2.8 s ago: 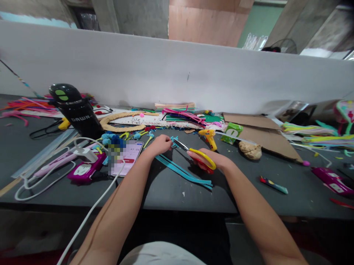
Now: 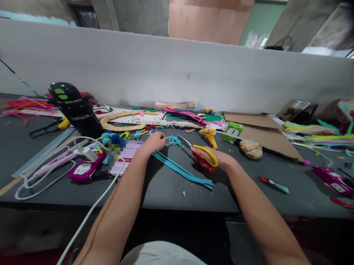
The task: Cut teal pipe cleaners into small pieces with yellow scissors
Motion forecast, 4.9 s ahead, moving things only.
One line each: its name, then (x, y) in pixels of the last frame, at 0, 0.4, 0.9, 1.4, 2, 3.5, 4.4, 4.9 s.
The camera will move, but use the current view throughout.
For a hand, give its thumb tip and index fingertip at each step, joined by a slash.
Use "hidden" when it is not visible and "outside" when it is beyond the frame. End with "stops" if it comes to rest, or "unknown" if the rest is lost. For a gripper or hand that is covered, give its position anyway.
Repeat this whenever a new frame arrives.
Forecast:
short teal pipe cleaner: (169, 138) (172, 138) (172, 138) (172, 138) (169, 145) (172, 138) (171, 140) (170, 146)
left hand: (167, 140)/(166, 145) (170, 140)/(168, 146) (171, 141)/(170, 147) (172, 142)/(170, 147) (166, 149)/(166, 151) (171, 140)/(170, 146) (171, 143)/(170, 148) (169, 148)/(168, 151)
right hand: (192, 149)/(199, 163) (188, 151)/(198, 164) (186, 151)/(196, 164) (186, 152)/(195, 164) (183, 153)/(195, 163) (188, 151)/(196, 164) (186, 153)/(195, 164) (183, 153)/(195, 163)

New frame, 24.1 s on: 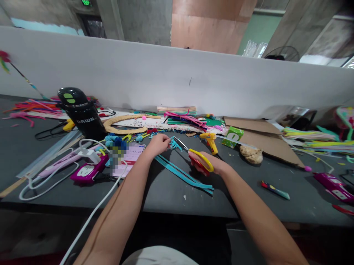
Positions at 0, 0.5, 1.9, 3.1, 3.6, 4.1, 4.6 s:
yellow and red scissors: (195, 155) (194, 155) (192, 155) (191, 154) (194, 154) (196, 150) (194, 143)
left hand: (172, 140)/(171, 146) (174, 142)/(173, 147) (173, 145)/(171, 148) (172, 145)/(171, 149) (170, 141)/(168, 147) (173, 138)/(173, 135) (176, 140)/(175, 140)
right hand: (188, 152)/(193, 165) (186, 154)/(193, 165) (184, 152)/(192, 164) (184, 152)/(192, 163) (188, 150)/(194, 163) (189, 149)/(196, 157) (191, 148)/(194, 148)

